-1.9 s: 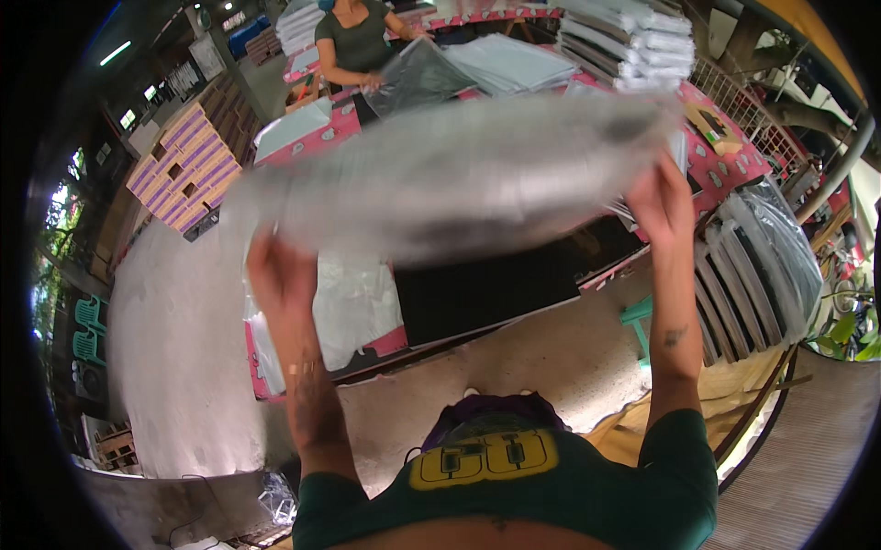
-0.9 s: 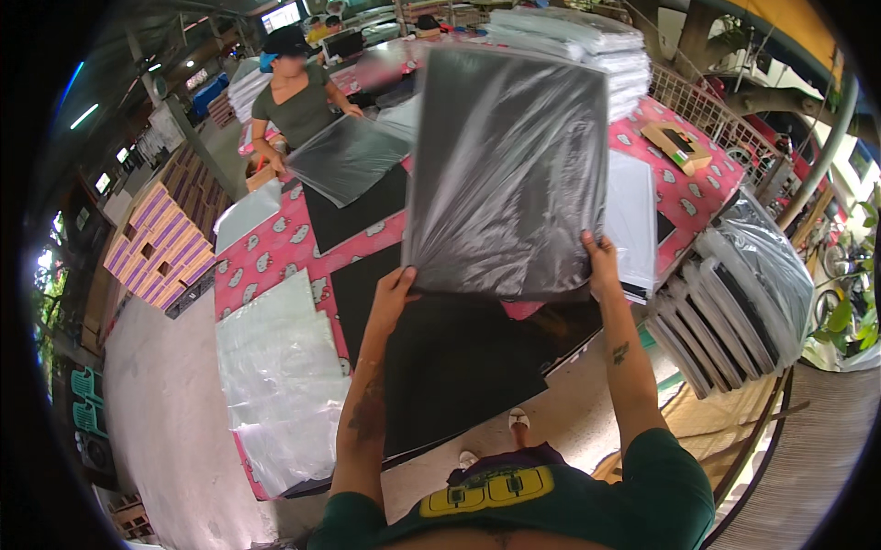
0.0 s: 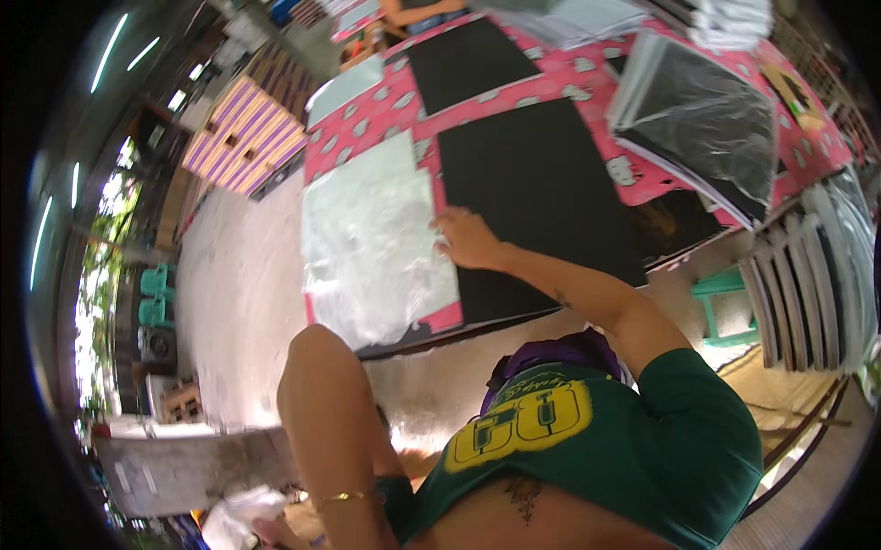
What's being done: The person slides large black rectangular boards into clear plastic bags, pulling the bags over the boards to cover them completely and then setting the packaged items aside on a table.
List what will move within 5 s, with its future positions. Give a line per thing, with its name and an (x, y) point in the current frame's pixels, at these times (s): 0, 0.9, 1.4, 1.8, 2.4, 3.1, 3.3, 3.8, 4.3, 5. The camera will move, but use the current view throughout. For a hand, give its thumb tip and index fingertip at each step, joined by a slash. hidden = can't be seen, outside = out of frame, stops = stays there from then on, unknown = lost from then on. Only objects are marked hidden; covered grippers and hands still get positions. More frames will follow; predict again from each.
clear plastic bag: (379, 247) (407, 264) (450, 255) (476, 260) (523, 293) (572, 224) (537, 272) (412, 198) (416, 277) (506, 302)
left hand: (368, 542)/(355, 524) (377, 240)/(361, 226) (469, 285)/(463, 284) (528, 307)/(522, 301) (443, 316)/(409, 276) (435, 293)/(405, 273) (479, 307)/(464, 296) (316, 205)/(313, 202) (312, 298)/(322, 304) (386, 266)/(415, 270)
right hand: (439, 244)/(435, 228) (421, 242)/(428, 233) (553, 253)/(548, 242) (554, 307)/(547, 309) (632, 319)/(620, 280) (709, 275)/(740, 235) (629, 299)/(639, 285) (523, 207)/(518, 177) (547, 270)/(567, 265) (627, 305)/(621, 299)

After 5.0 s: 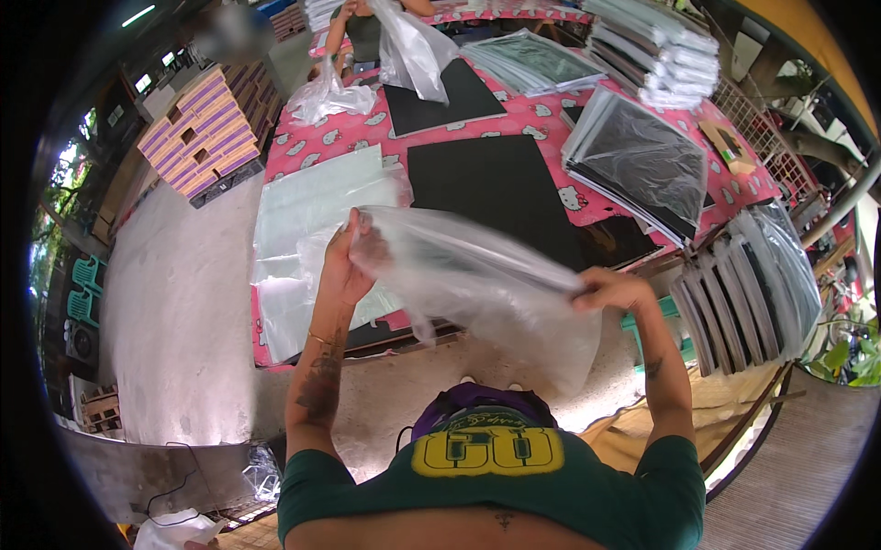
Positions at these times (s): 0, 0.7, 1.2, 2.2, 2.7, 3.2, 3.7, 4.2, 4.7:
black and white board: (489, 192) (489, 192) (509, 214) (486, 101) (635, 117) (635, 150) (640, 157) stops
clear plastic bag: (482, 282) (498, 345) (511, 308) (485, 97) (633, 120) (633, 151) (640, 157) stops
clear plastic bag: hidden (348, 220) (348, 220) (348, 220) (348, 220) (348, 220) (347, 246) (368, 243) (440, 236)
left hand: (375, 235)/(400, 244) (400, 341)/(411, 327) (423, 321)/(413, 301) (383, 213)/(387, 211) (538, 153)/(539, 164) (564, 164)/(565, 169) (383, 249)/(378, 235) (415, 211)/(400, 190) (307, 169)/(332, 155)
right hand: (586, 289)/(577, 289) (594, 328)/(587, 319) (592, 290)/(596, 267) (576, 193)/(570, 192) (680, 209)/(675, 214) (649, 211)/(664, 194) (489, 231)/(490, 210) (440, 161)/(422, 170) (559, 209)/(548, 205)

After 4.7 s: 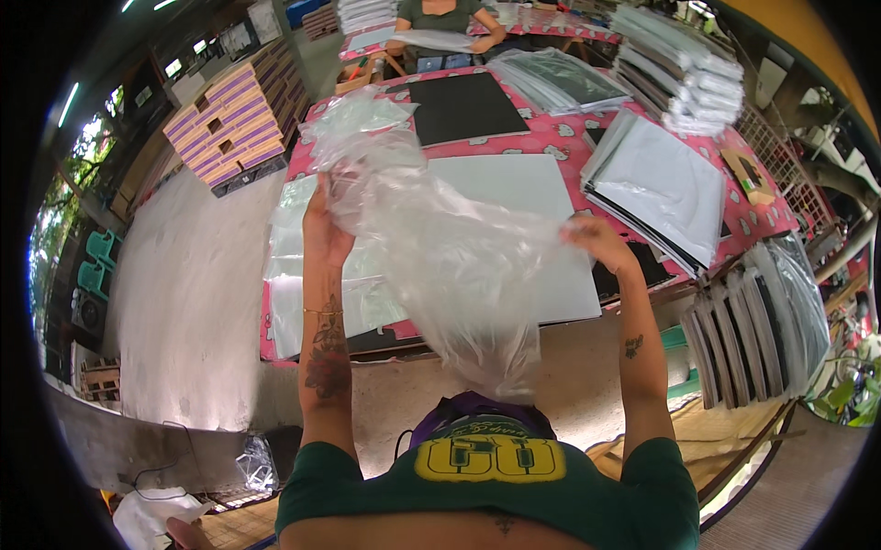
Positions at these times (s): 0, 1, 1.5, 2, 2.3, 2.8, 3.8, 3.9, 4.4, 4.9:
clear plastic bag: (447, 254) (536, 310) (528, 317) (536, 335) (507, 323) (578, 333) (641, 343) (648, 346) (587, 315) (562, 331)
left hand: (324, 178)/(349, 166) (436, 303)/(412, 292) (437, 306)/(427, 291) (461, 312)/(458, 315) (413, 289)/(415, 299) (493, 309)/(515, 296) (457, 366)/(466, 348) (470, 383)/(473, 364) (418, 276)/(439, 285) (429, 295)/(444, 293)
right hand: (570, 234)/(559, 229) (628, 292)/(624, 285) (472, 321)/(461, 322) (486, 327)/(479, 331) (584, 304)/(566, 299) (631, 295)/(639, 297) (719, 298)/(702, 290) (732, 287)/(715, 279) (685, 324)/(657, 325) (672, 332)/(649, 323)

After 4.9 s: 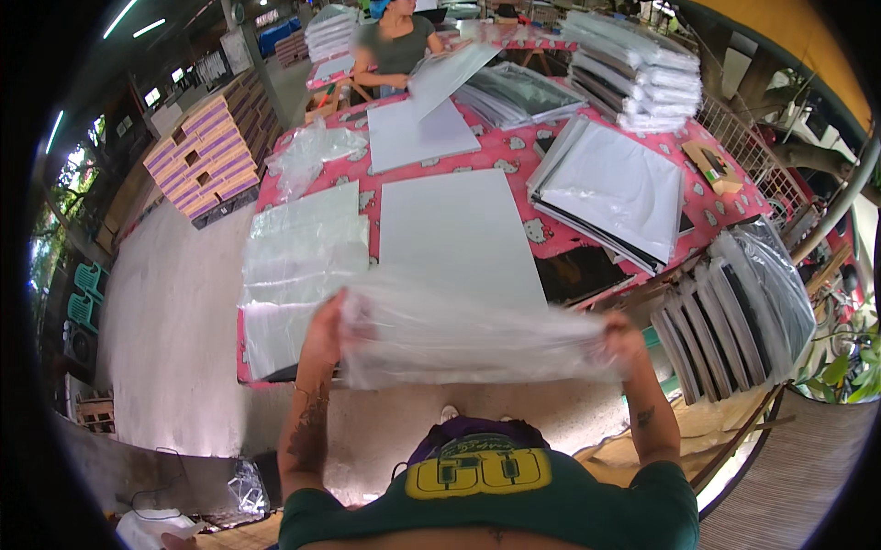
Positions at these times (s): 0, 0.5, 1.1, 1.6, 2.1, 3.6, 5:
black and white board: (454, 241) (454, 241) (458, 255) (448, 196) (455, 131) (610, 171) (608, 180)
clear plastic bag: (475, 337) (499, 396) (464, 347) (453, 193) (457, 132) (609, 174) (608, 180)
clear plastic bag: hidden (320, 282) (320, 282) (320, 282) (320, 282) (320, 282) (277, 291)
left hand: (360, 309)/(378, 307) (396, 428)/(393, 430) (382, 355)/(377, 336) (267, 232)/(274, 192) (357, 224)/(362, 223) (528, 187)/(529, 193) (341, 340)/(336, 335)
right hand: (619, 333)/(595, 325) (616, 359)/(593, 361) (548, 332)/(553, 310) (654, 198)/(643, 170) (564, 200)/(557, 199) (622, 233)/(641, 216) (321, 223)/(329, 205)

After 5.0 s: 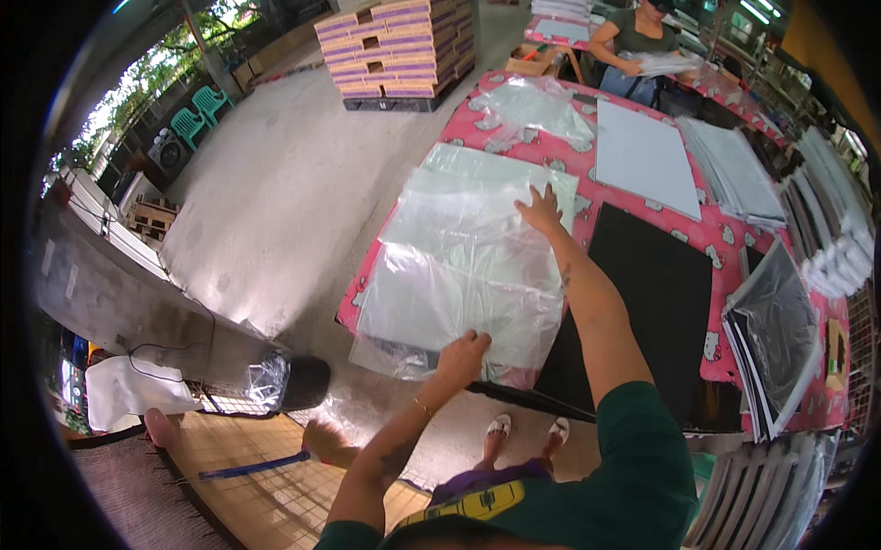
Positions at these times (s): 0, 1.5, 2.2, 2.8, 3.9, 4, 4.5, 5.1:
clear plastic bag: (461, 282) (701, 449) (731, 527) (723, 545) outside (740, 547) (712, 539) (635, 471)
clear plastic bag: hidden (450, 229) (479, 255) stops
left hand: (487, 351)/(483, 342) (451, 253)/(446, 249) (631, 394)/(628, 391) (662, 475)/(686, 464) (641, 518)/(639, 499) (682, 494)/(677, 477) (602, 472)/(586, 471) (519, 390)/(526, 376)
right hand: (519, 203)/(535, 187) (735, 429)/(726, 425) (686, 459)/(682, 443) (707, 481)/(712, 468) (769, 508)/(769, 486) (754, 510)/(754, 491) (733, 483)/(724, 474) (659, 456)/(672, 436)

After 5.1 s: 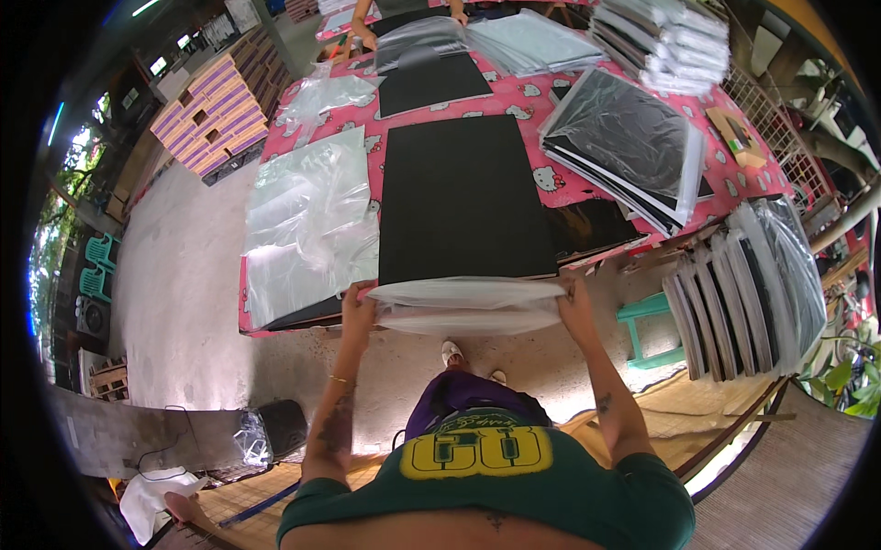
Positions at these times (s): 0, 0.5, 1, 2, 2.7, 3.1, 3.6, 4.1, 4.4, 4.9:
black and white board: (461, 202) (447, 196) (420, 81) (613, 122) (623, 138) stops
clear plastic bag: (468, 305) (472, 295) (437, 45) (612, 126) (623, 138) stops
clear plastic bag: (314, 227) (314, 227) (314, 227) (314, 227) (300, 241) (311, 236) (362, 220) (430, 245) (425, 251) (418, 248)
left hand: (370, 299)/(372, 286) (369, 298)/(363, 272) (303, 96)/(306, 86) (517, 129)/(518, 141) (312, 264)/(304, 255) (308, 214)/(305, 225) (361, 217)/(355, 218) (431, 248)/(426, 247) (476, 255)/(472, 251) (461, 253)/(457, 249)
right hand: (558, 301)/(560, 277) (571, 282)/(573, 259) (600, 78)/(589, 67) (664, 175)/(666, 176) (526, 197)/(524, 187) (394, 200)/(392, 201) (476, 192)/(464, 190) (493, 281)/(483, 279) (492, 266)/(492, 254) (502, 278)/(502, 277)

